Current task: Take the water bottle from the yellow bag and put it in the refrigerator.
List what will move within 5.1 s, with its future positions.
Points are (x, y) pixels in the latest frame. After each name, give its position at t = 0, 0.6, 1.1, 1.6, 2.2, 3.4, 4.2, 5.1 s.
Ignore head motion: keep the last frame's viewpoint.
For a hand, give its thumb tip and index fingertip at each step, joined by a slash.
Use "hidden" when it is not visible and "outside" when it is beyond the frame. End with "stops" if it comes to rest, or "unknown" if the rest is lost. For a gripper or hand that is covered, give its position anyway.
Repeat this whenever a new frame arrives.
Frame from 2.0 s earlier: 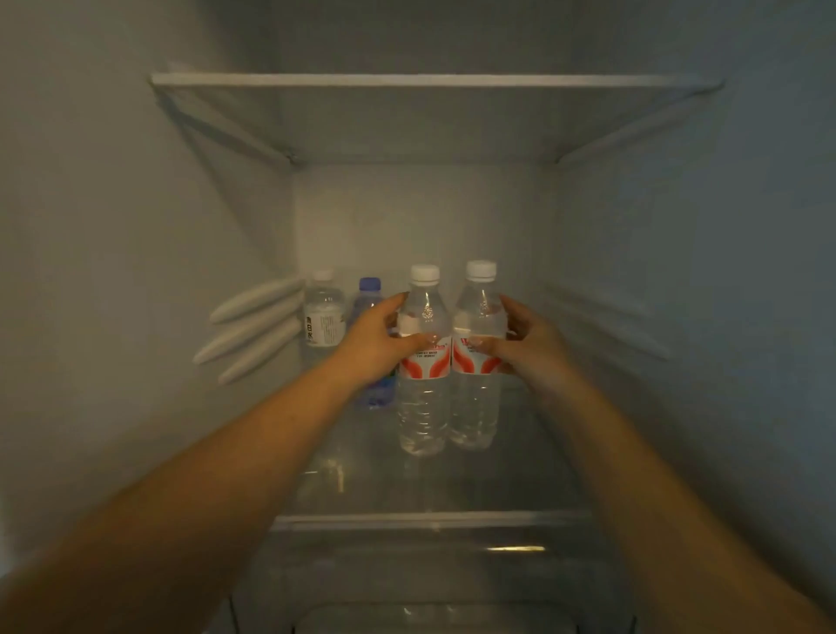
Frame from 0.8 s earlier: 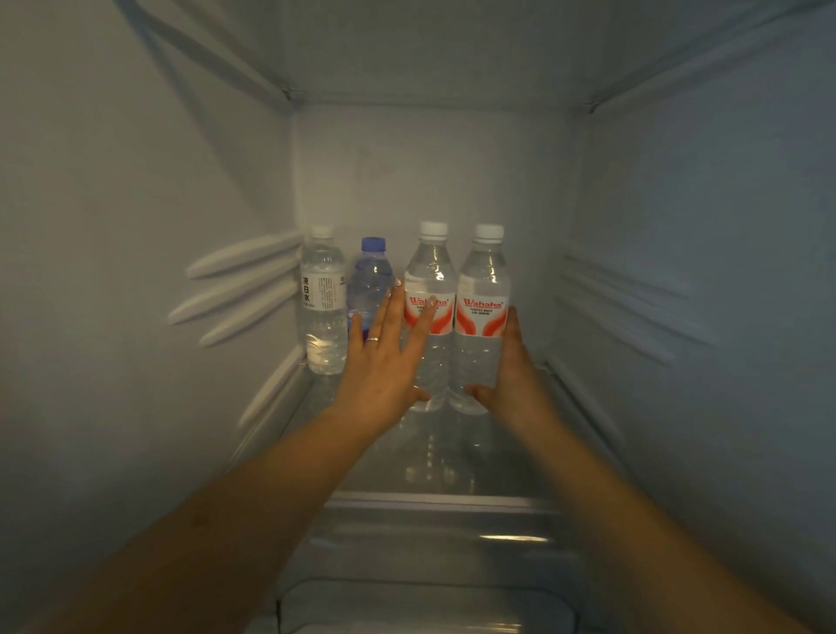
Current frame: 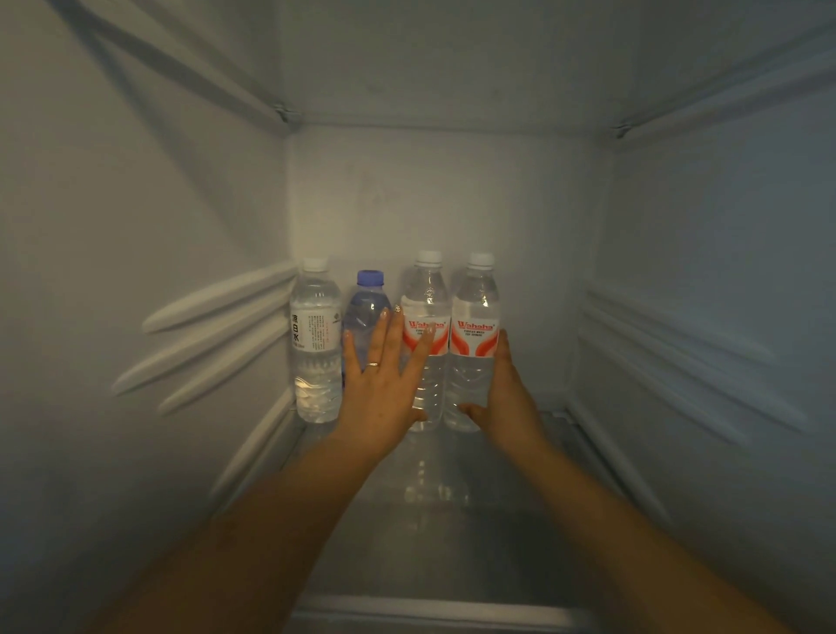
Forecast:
left hand: (426, 429)/(414, 327) (413, 436)/(413, 343) (477, 620)/(487, 502) unknown
right hand: (438, 392)/(485, 330) (464, 428)/(482, 361) outside/(585, 527) unknown

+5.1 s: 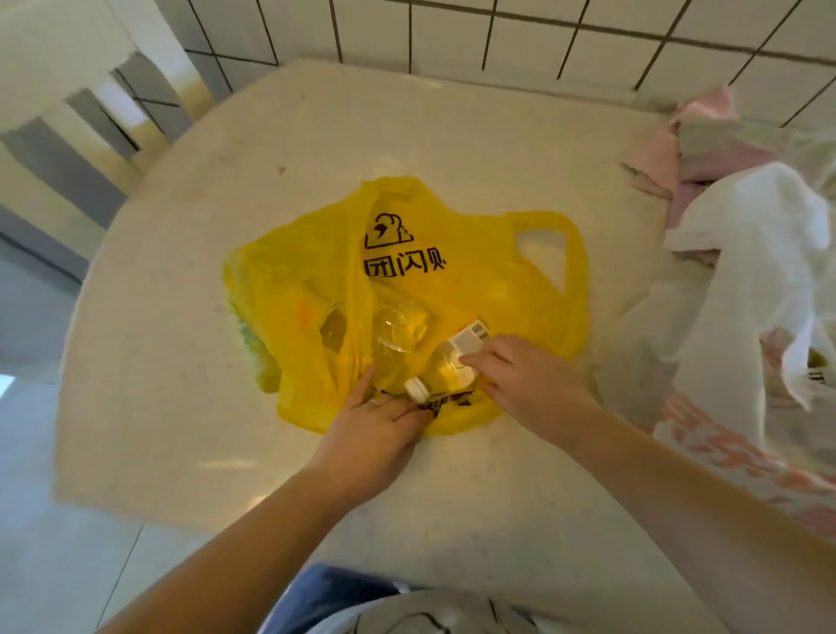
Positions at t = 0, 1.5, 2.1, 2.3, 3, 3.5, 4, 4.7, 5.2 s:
red-label water bottle: (452, 362) (436, 331) (449, 220) (435, 199) (427, 205) stops
red-label water bottle: (396, 323) (396, 323) (396, 323) (396, 323) (396, 323) (396, 323) (396, 323) (292, 300) (330, 290)
yellow plastic bag: (398, 307) (403, 308) (403, 308) (403, 308) (403, 308) (411, 309) (361, 314) (372, 335) (389, 336)
left hand: (419, 438)/(429, 420) (455, 333)/(439, 262) (462, 194)/(456, 145) (449, 164)/(444, 121) (358, 230)/(325, 189) (296, 351)/(286, 308) (155, 327)/(149, 282) (216, 292)/(241, 254) (267, 255)/(268, 213)
right hand: (486, 400)/(467, 366) (430, 359)/(434, 286) (434, 234)/(452, 169) (421, 204)/(441, 146) (402, 268)/(412, 212) (300, 313)/(293, 269) (215, 269)/(201, 225) (256, 293)/(281, 238) (299, 297)/(329, 232)

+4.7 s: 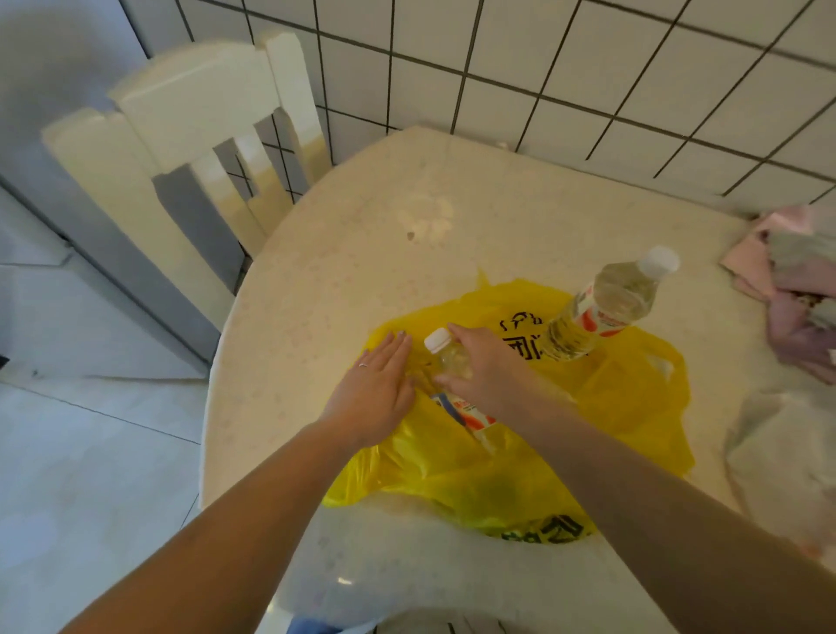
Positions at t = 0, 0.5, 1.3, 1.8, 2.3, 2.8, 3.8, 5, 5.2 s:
red-label water bottle: (604, 306) (604, 306) (609, 307) (624, 281) (337, 552) hidden hidden outside outside
red-label water bottle: (466, 386) (514, 384) (653, 361) (686, 323) (527, 392) hidden hidden outside outside
left hand: (413, 379)/(410, 331) (482, 352)/(478, 308) (649, 321)/(631, 250) (651, 286)/(644, 215) (360, 570)/(205, 465) unknown
right hand: (430, 375)/(449, 318) (506, 395)/(529, 330) (701, 369)/(735, 312) (755, 336)/(829, 265) (583, 503)/(709, 398) unknown

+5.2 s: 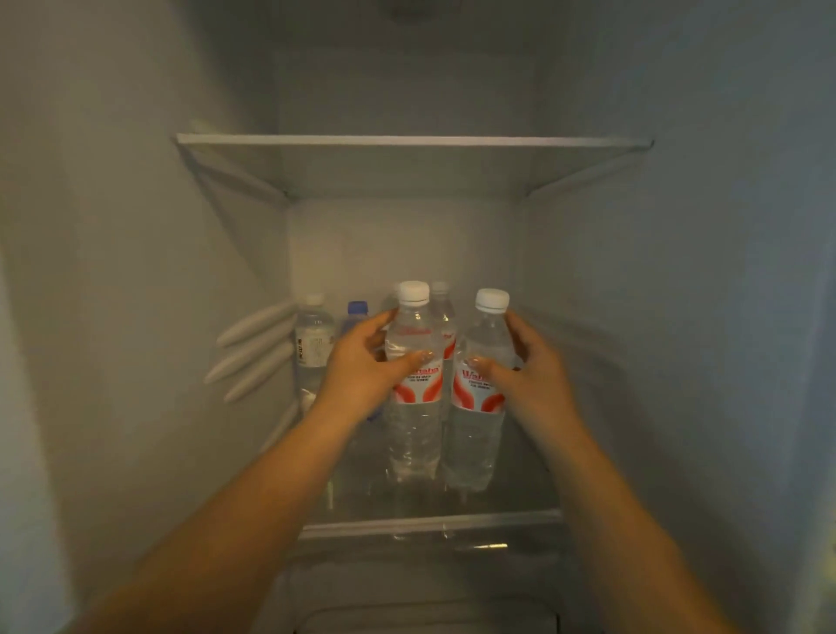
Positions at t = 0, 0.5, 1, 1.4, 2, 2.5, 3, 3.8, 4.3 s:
red-label water bottle: (414, 380) (431, 379) (435, 376) (433, 364) (452, 364) (491, 358) (496, 359) (496, 359) hidden
red-label water bottle: (479, 390) (485, 393) (485, 377) (486, 357) (480, 326) (480, 326) (480, 326) (480, 326) hidden
left hand: (423, 349)/(400, 305) (434, 363)/(415, 326) (445, 416)/(428, 371) (446, 401)/(423, 362) (462, 401)/(440, 359) (500, 394)/(480, 355) (490, 397)/(475, 359) outside unknown
right hand: (472, 349)/(496, 304) (472, 357)/(495, 305) (462, 406)/(469, 374) (464, 377)/(472, 363) (474, 368)/(498, 352) (485, 372)/(494, 355) (491, 377)/(499, 359) outside unknown

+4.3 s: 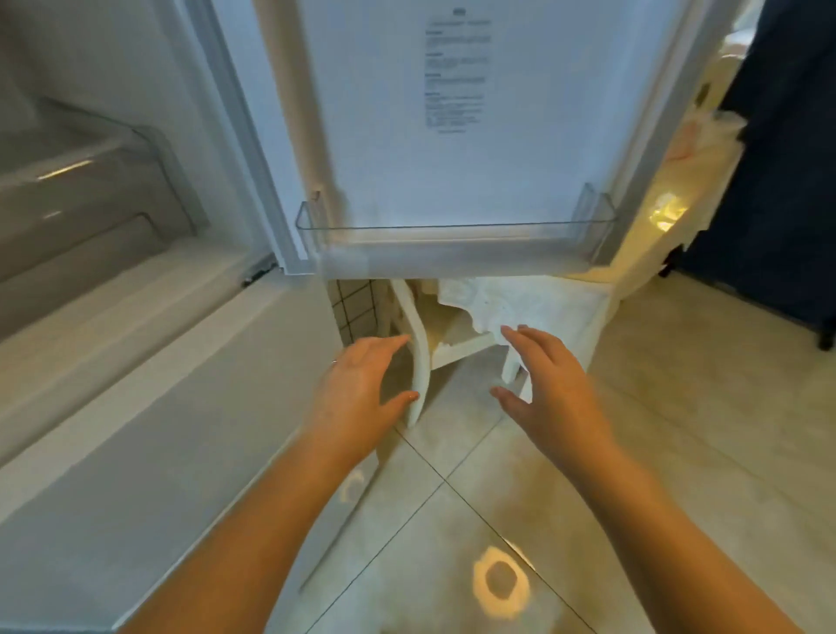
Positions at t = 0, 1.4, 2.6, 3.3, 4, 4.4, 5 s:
yellow plastic bag: hidden (633, 147) (595, 149) (589, 161) (587, 165) (572, 181) (562, 196)
left hand: (419, 388)/(409, 327) (659, 207)/(643, 187) (578, 199)/(556, 180) (586, 223)/(577, 201) (578, 191)/(562, 189) (554, 195)/(534, 200) (526, 200)/(508, 216)
right hand: (489, 386)/(501, 323) (695, 195)/(684, 170) (588, 187)/(565, 178) (602, 202)/(589, 200) (581, 177)/(570, 178) (545, 187)/(528, 191) (516, 203)/(503, 211)

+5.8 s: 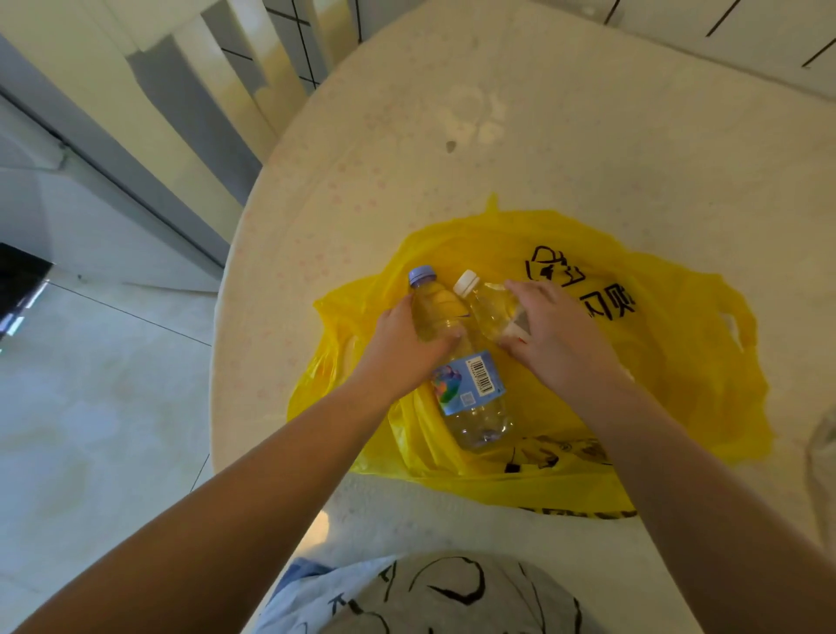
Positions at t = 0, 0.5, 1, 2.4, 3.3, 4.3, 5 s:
red-label water bottle: (507, 320) (560, 311) (632, 322) hidden hidden hidden hidden
blue-cap water bottle with barcode label: (460, 362) (483, 352) (518, 318) hidden hidden hidden hidden
left hand: (468, 327)/(432, 296) (529, 342)/(465, 256) (539, 370)/(524, 288) unknown
right hand: (496, 336)/(509, 270) (535, 315)/(570, 240) (582, 346)/(672, 282) unknown

